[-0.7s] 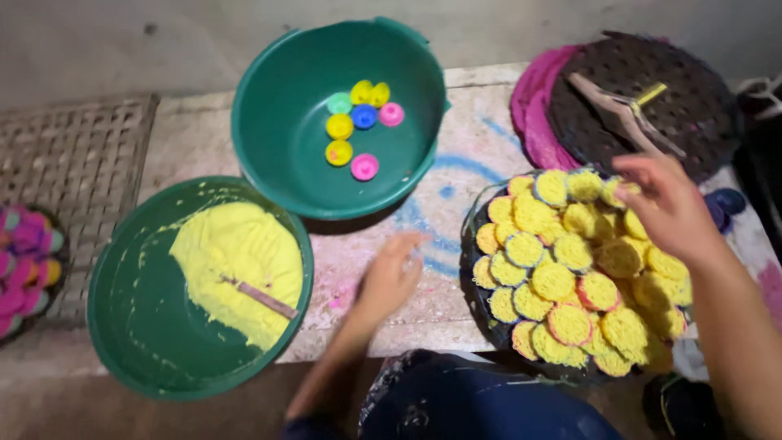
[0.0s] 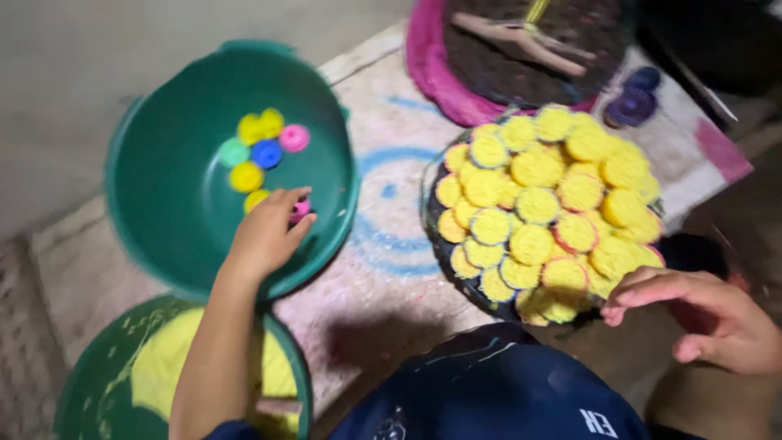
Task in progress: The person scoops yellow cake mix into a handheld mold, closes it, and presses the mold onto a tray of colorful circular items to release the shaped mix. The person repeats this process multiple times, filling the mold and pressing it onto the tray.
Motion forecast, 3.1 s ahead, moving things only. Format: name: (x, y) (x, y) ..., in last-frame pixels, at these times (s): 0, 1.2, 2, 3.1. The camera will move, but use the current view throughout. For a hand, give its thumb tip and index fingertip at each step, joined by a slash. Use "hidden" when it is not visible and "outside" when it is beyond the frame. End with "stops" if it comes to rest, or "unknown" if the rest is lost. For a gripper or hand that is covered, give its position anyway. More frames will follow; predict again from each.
left hand: (314, 218)/(308, 192) (308, 199)/(293, 175) (593, 227)/(605, 196) (625, 250)/(604, 225)
right hand: (682, 351)/(629, 300) (771, 208)/(757, 207) outside outside

